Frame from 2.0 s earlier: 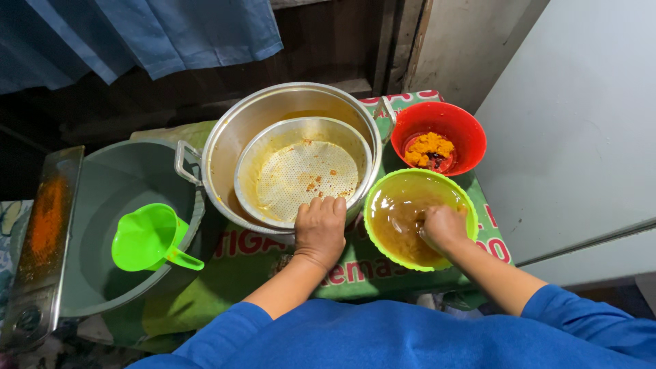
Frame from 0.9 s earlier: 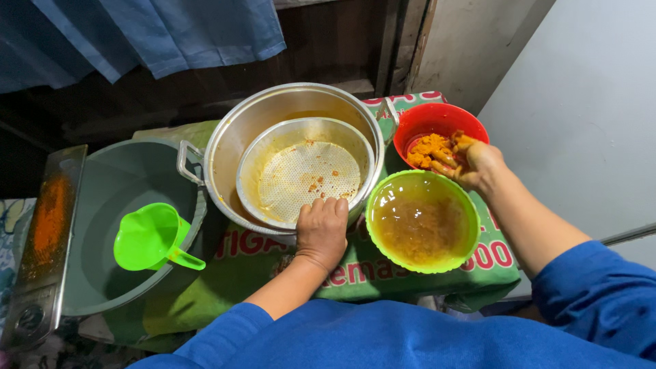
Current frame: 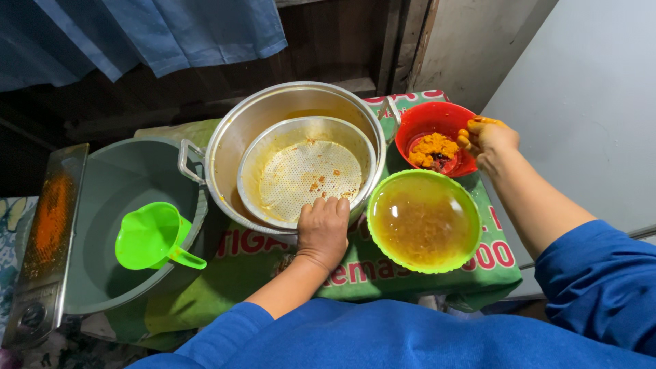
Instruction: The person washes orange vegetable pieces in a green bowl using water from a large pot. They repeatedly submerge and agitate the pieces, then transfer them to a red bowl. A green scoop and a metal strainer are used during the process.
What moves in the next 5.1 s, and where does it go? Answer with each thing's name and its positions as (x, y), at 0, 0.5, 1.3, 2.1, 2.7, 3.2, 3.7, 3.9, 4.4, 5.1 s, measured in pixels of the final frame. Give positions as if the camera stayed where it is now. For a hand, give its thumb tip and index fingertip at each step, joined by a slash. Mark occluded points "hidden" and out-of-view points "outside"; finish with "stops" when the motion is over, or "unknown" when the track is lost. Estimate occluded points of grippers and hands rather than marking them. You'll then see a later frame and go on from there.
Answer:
right hand: (473, 122)/(474, 120) (419, 200)/(419, 188) (411, 248)/(404, 239) (410, 207)/(403, 204) (411, 206)/(411, 209) (422, 225)/(415, 221) (420, 221)/(421, 224) (424, 219)/(424, 218) (424, 207)/(422, 198) (401, 215)/(405, 195)

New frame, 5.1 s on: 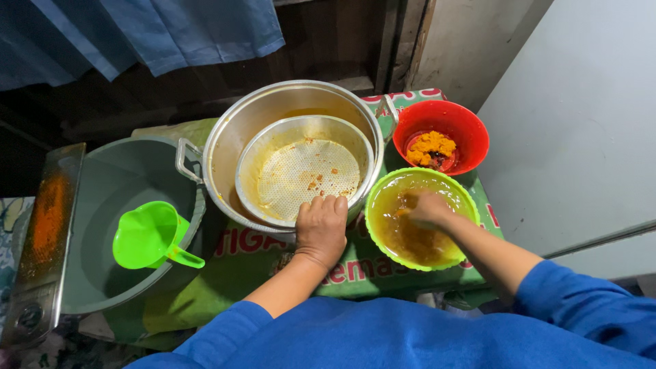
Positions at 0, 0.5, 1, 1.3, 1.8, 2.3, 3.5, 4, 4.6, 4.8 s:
handful of orange-brown pulp: hidden hidden (404, 219) (408, 216) (417, 212) (416, 206) (421, 200) (415, 206) (406, 216) (412, 218)
right hand: (399, 214)/(403, 194) (404, 243)/(408, 236) (409, 211)/(398, 210) (411, 210)/(402, 206) (420, 222)/(416, 214) (421, 215)/(411, 199) (418, 207)/(418, 198) (407, 246)/(410, 239) (412, 217)/(397, 207) (410, 208)/(402, 207)

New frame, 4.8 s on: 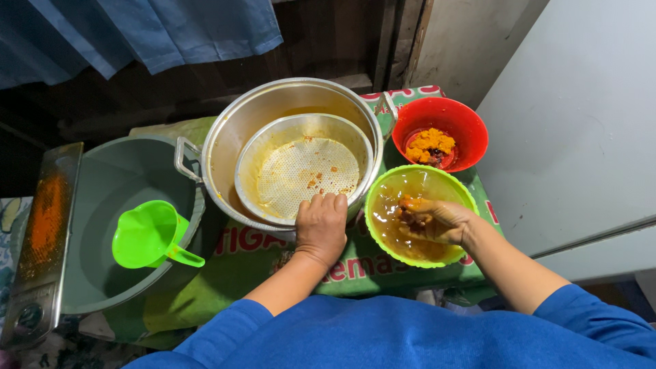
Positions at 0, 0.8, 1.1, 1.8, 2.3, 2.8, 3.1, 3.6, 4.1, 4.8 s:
handful of orange-brown pulp: (412, 215) (419, 204) (421, 200) (459, 152) hidden hidden hidden hidden hidden hidden
handful of orange-brown pulp: hidden hidden hidden hidden hidden hidden hidden hidden (405, 220) (419, 214)
right hand: (410, 206)/(403, 204) (419, 228)/(417, 221) (416, 205)/(417, 202) (459, 135)/(457, 136) (452, 156)/(449, 144) (427, 189)/(424, 182) (403, 224)/(404, 202) (410, 248)/(400, 245) (416, 200)/(399, 207) (416, 205)/(406, 201)

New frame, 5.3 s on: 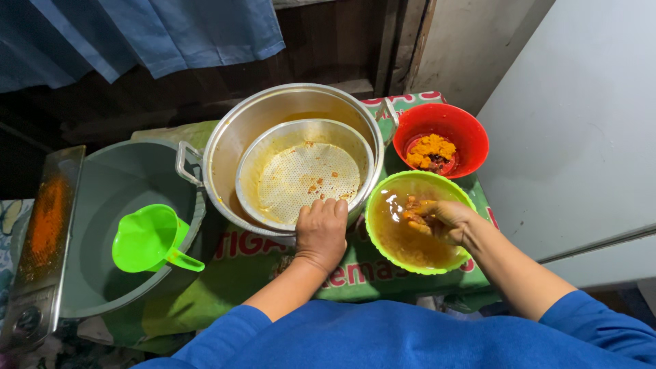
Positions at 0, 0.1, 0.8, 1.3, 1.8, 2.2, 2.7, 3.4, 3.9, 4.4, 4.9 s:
handful of orange-brown pulp: (420, 216) (419, 215) hidden hidden (407, 239) (412, 223) (412, 222) (420, 211) (426, 204) (455, 159) hidden
right hand: (417, 210)/(410, 200) (417, 210)/(412, 202) (397, 232)/(399, 198) (406, 250)/(416, 243) (411, 244)/(397, 234) (416, 216)/(403, 215) (417, 208)/(407, 212) (423, 226)/(420, 227) (418, 203)/(415, 192) (455, 145)/(456, 141) (426, 190)/(421, 187)

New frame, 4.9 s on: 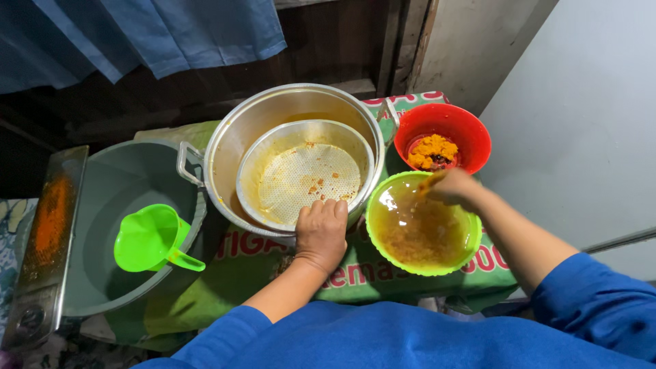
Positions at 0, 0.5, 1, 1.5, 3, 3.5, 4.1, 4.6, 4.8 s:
handful of orange-brown pulp: hidden hidden hidden (408, 229) (426, 211) (453, 171) hidden hidden hidden
right hand: (429, 190)/(424, 187) (402, 236)/(401, 208) (408, 251)/(408, 248) (417, 211)/(400, 220) (420, 212)/(418, 209) (449, 158)/(450, 157) (422, 190)/(419, 187) (407, 242)/(404, 213) (407, 248)/(414, 235)

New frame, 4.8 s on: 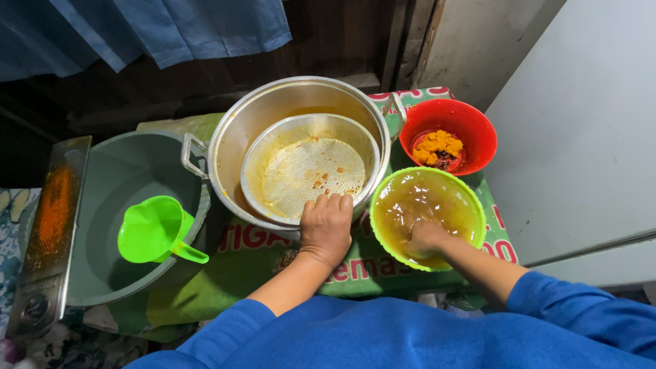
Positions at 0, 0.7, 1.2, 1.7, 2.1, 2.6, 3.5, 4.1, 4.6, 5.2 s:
handful of orange-brown pulp: hidden (406, 225) (417, 216) (426, 214) (424, 213) (436, 196) (456, 170) hidden hidden hidden
right hand: (408, 245)/(415, 232) (413, 207)/(400, 212) (414, 215)/(403, 207) (412, 214)/(414, 209) (412, 221)/(417, 218) (424, 224)/(419, 223) (455, 162)/(458, 153) (427, 184)/(425, 182) (394, 231)/(402, 204) (416, 248)/(420, 243)

